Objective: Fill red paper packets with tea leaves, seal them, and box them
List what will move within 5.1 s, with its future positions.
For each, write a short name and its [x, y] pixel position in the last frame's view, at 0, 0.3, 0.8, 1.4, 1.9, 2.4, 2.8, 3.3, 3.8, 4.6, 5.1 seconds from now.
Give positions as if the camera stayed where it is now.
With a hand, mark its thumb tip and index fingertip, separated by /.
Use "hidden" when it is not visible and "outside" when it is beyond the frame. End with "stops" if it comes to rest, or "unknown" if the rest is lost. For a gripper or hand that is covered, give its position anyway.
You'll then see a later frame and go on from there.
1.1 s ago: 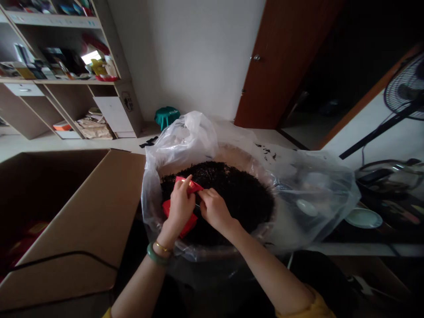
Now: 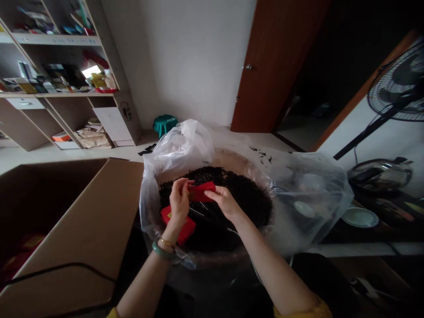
red paper packet with gold label: [201, 192] [202, 197] [203, 194] [201, 196] [192, 192] [192, 187] [194, 180] [196, 180] [195, 179] [194, 181] [188, 181]
handful of dark tea leaves: hidden hidden hidden hidden hidden [213, 183] [210, 170] [205, 173] [204, 172] [198, 173] hidden
left hand: [184, 182]/[186, 179] [184, 186]/[180, 179] [193, 192]/[193, 183] [202, 201]/[204, 188] [197, 196]/[192, 187] [197, 194]/[191, 182] [200, 187]/[194, 175] [200, 187]/[195, 177] [201, 186]/[195, 175] [201, 186]/[195, 175] [198, 183]/[188, 174]
right hand: [204, 190]/[200, 190] [205, 192]/[197, 193] [209, 187]/[202, 192] [203, 182]/[193, 195] [211, 181]/[216, 169] [214, 191]/[211, 178] [212, 176]/[203, 168] [212, 175]/[200, 173] [207, 175]/[199, 172] [201, 176]/[198, 175] [208, 166]/[207, 161]

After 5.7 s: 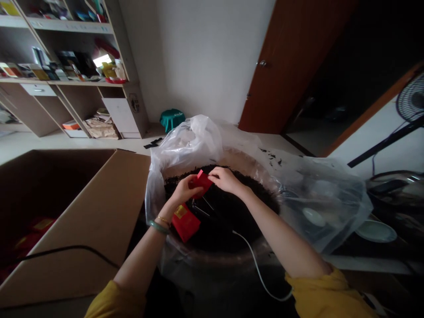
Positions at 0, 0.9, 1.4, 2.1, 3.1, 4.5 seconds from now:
red paper packet with gold label: [201, 183] [198, 183] [202, 189] [198, 192] [197, 192] [190, 195]
left hand: [205, 189]/[201, 177] [199, 178]/[200, 175] [205, 184]/[206, 180] [197, 177]/[198, 180] [198, 177]/[197, 178] [201, 189]/[198, 187]
right hand: [209, 177]/[206, 180] [208, 169]/[206, 162] [203, 174]/[201, 173] [199, 180]/[201, 178] [203, 180]/[201, 178] [207, 197]/[207, 190]

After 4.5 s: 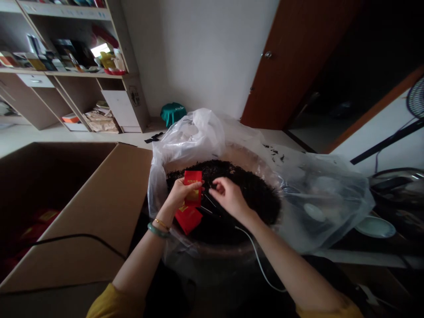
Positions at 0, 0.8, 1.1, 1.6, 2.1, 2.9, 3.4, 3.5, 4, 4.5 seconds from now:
red paper packet with gold label: [193, 188] [189, 188] [198, 196] [200, 197] [200, 197] [195, 189] [197, 193] [199, 194] [206, 183] [42, 185]
black handheld heat sealer with white cord: [218, 212] [228, 187] [211, 183] [211, 182] [211, 182] [225, 176] [229, 192] stops
left hand: [203, 183]/[200, 181] [201, 187]/[198, 184] [210, 194]/[207, 193] [212, 195]/[208, 194] [212, 195]/[208, 194] [204, 178]/[202, 177] [200, 172]/[199, 180] [200, 172]/[200, 181] [207, 183]/[205, 184] [201, 210]/[195, 201]
right hand: [210, 190]/[210, 184] [218, 192]/[218, 179] [205, 189]/[203, 176] [207, 188]/[205, 178] [206, 188]/[204, 179] [217, 182]/[223, 172] [203, 174]/[205, 175] [201, 173]/[203, 176] [214, 169]/[215, 172] [167, 161]/[165, 157]

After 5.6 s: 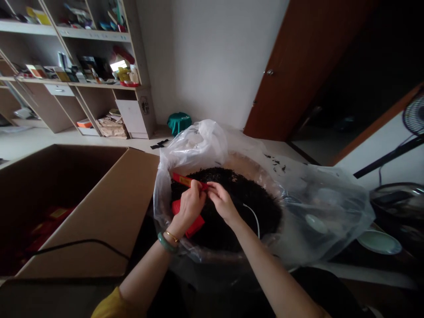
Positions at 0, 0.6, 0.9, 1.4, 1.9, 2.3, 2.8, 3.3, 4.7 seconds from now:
red paper packet with gold label: [189, 183] [202, 182] [211, 189] [207, 194] [201, 190] [200, 189] [200, 183] [212, 171] [210, 170]
handful of dark tea leaves: hidden hidden hidden hidden hidden hidden [223, 179] [226, 160] [216, 166]
left hand: [200, 192]/[201, 188] [212, 198]/[212, 191] [210, 198]/[215, 178] [211, 198]/[209, 187] [205, 196]/[203, 186] [203, 195]/[201, 185] [204, 190]/[202, 179] [215, 178]/[211, 168] [215, 174]/[211, 165]
right hand: [207, 191]/[206, 185] [210, 183]/[197, 190] [216, 178]/[206, 187] [207, 181]/[201, 195] [227, 170]/[224, 170] [217, 189]/[213, 177] [224, 184]/[220, 178] [222, 160]/[222, 151] [214, 170]/[211, 169]

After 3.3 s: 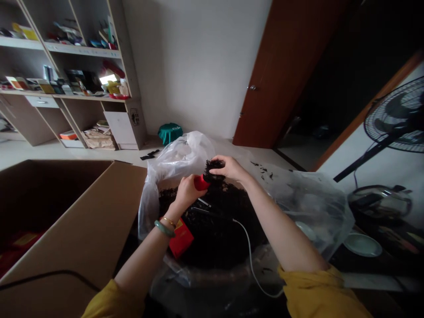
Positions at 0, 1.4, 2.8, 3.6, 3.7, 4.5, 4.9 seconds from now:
red paper packet with gold label: [200, 183] [198, 182] [203, 189] [202, 202] [200, 204] [188, 210] [185, 209]
black handheld heat sealer with white cord: [215, 210] [215, 210] [215, 210] [215, 210] [215, 210] [213, 206] [217, 197]
handful of dark tea leaves: [213, 171] [204, 178] hidden hidden hidden hidden hidden
left hand: [204, 190]/[200, 180] [204, 186]/[200, 177] [205, 197]/[197, 184] [203, 192]/[202, 188] [202, 193]/[200, 190] [198, 204]/[195, 202] [196, 205]/[192, 204]
right hand: [210, 172]/[209, 162] [201, 182]/[200, 182] [202, 183]/[208, 190] [201, 187]/[200, 183] [202, 188]/[203, 180] [207, 208]/[207, 194] [209, 199]/[210, 196]

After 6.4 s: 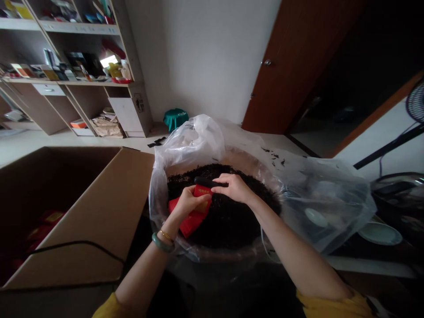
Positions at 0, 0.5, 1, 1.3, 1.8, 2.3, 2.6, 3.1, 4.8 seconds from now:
red paper packet with gold label: [201, 199] [201, 200] [197, 194] [203, 198] [217, 171] hidden hidden hidden hidden
red paper packet with gold label: [187, 221] [187, 221] [187, 221] [187, 221] [187, 221] [187, 221] [187, 221] [186, 223] [198, 209]
black handheld heat sealer with white cord: [211, 184] [212, 183] [222, 185] [225, 189] stops
left hand: [212, 194]/[209, 193] [208, 185]/[205, 187] [198, 177]/[199, 179] [199, 176]/[201, 184] [197, 183]/[196, 181] [182, 189]/[183, 182] [186, 192]/[190, 186] [186, 213]/[192, 208] [206, 216]/[205, 200]
right hand: [210, 189]/[208, 182] [211, 188]/[209, 180] [214, 182]/[214, 177] [205, 177]/[206, 181] [220, 164]/[223, 167] [186, 206]/[192, 201] [190, 220]/[191, 214] [191, 220]/[190, 214] unknown

